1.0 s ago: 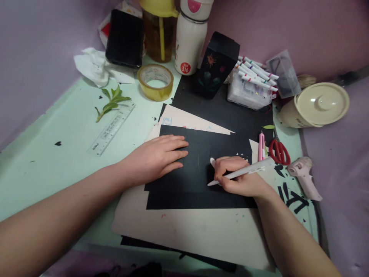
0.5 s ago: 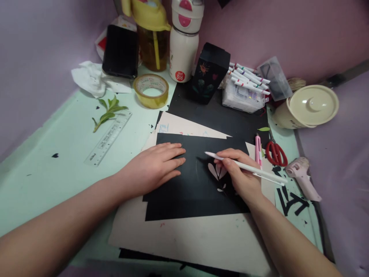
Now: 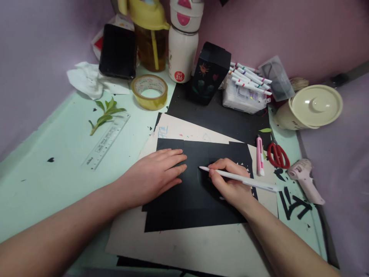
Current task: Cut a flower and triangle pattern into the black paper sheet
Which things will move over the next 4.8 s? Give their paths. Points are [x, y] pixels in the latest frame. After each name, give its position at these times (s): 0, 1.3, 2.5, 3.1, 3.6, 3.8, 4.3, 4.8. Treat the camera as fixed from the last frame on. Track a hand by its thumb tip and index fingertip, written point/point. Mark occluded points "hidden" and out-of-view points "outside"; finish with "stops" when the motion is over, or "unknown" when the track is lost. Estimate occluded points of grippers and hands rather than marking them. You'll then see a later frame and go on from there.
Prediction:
white mechanical pencil: [238, 178] [234, 178] [235, 179] [234, 180] [236, 181] [235, 182] [234, 183] [235, 187]

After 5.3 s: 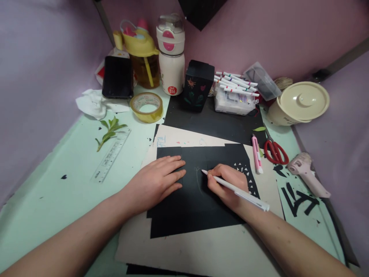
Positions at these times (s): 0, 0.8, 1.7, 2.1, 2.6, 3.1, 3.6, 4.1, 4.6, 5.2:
white mechanical pencil: [234, 189] [231, 187] [227, 184] [226, 184] [230, 184] [231, 184] [241, 181] [235, 182] stops
right hand: [210, 174]/[211, 181] [206, 176]/[206, 182] [202, 175]/[203, 179] [201, 177]/[201, 179] [205, 176]/[207, 182] [206, 175]/[208, 181] [214, 169]/[214, 173] [212, 174]/[212, 178] [211, 174]/[208, 179] [211, 174]/[210, 181]

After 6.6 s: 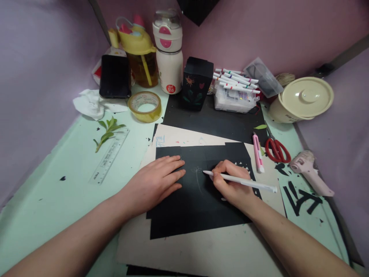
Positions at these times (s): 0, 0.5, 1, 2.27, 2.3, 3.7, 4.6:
white mechanical pencil: [239, 180] [237, 182] [233, 181] [241, 179] [241, 179] [248, 179] [233, 181]
right hand: [216, 172]/[218, 181] [213, 173]/[215, 181] [211, 174]/[210, 180] [216, 172]/[220, 181] [216, 172]/[220, 181] [220, 169]/[221, 170] [210, 173]/[212, 181]

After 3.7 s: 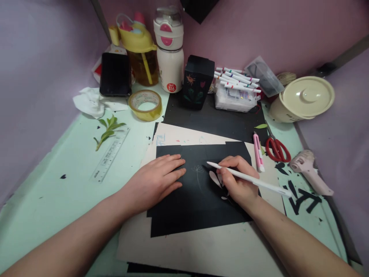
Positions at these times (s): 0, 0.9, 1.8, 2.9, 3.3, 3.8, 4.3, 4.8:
white mechanical pencil: [248, 178] [234, 180] [230, 181] [225, 180] [234, 178] [232, 178] stops
right hand: [221, 168]/[221, 169] [211, 172]/[212, 179] [208, 174]/[208, 180] [205, 174]/[203, 176] [212, 171]/[214, 179] [210, 171]/[211, 180] [209, 172]/[211, 181] [208, 174]/[209, 182]

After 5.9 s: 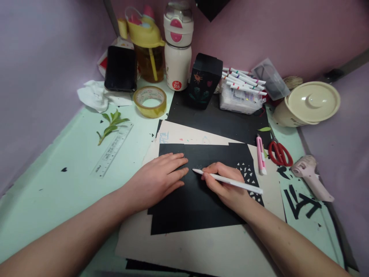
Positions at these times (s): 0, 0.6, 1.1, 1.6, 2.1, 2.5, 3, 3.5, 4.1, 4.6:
white mechanical pencil: [227, 180] [236, 173] [247, 166] [245, 166] [247, 164] [245, 168] [250, 168] [246, 182] [242, 184] [239, 185]
left hand: [183, 181]/[189, 172] [182, 181]/[188, 172] [183, 182]/[187, 171] [182, 178]/[183, 174] [185, 188]/[188, 177] [186, 195]/[193, 177] [185, 194]/[192, 178] [187, 202]/[192, 180] [188, 202]/[197, 184] [187, 202]/[197, 184]
right hand: [205, 173]/[204, 178] [213, 165]/[212, 170] [226, 157]/[222, 158] [221, 159]/[219, 157] [220, 160]/[220, 167] [218, 162]/[217, 163] [222, 162]/[224, 163] [221, 179]/[222, 184] [216, 180]/[217, 185] [216, 180]/[217, 186]

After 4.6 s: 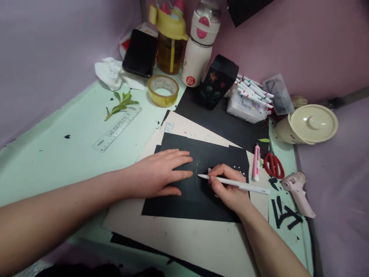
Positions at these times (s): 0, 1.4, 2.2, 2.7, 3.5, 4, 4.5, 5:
right hand: [211, 176]/[211, 181] [211, 177]/[214, 182] [214, 172]/[218, 180] [213, 179]/[214, 184] [212, 178]/[213, 184] [214, 179]/[217, 185] [214, 175]/[219, 182] [216, 173]/[219, 180]

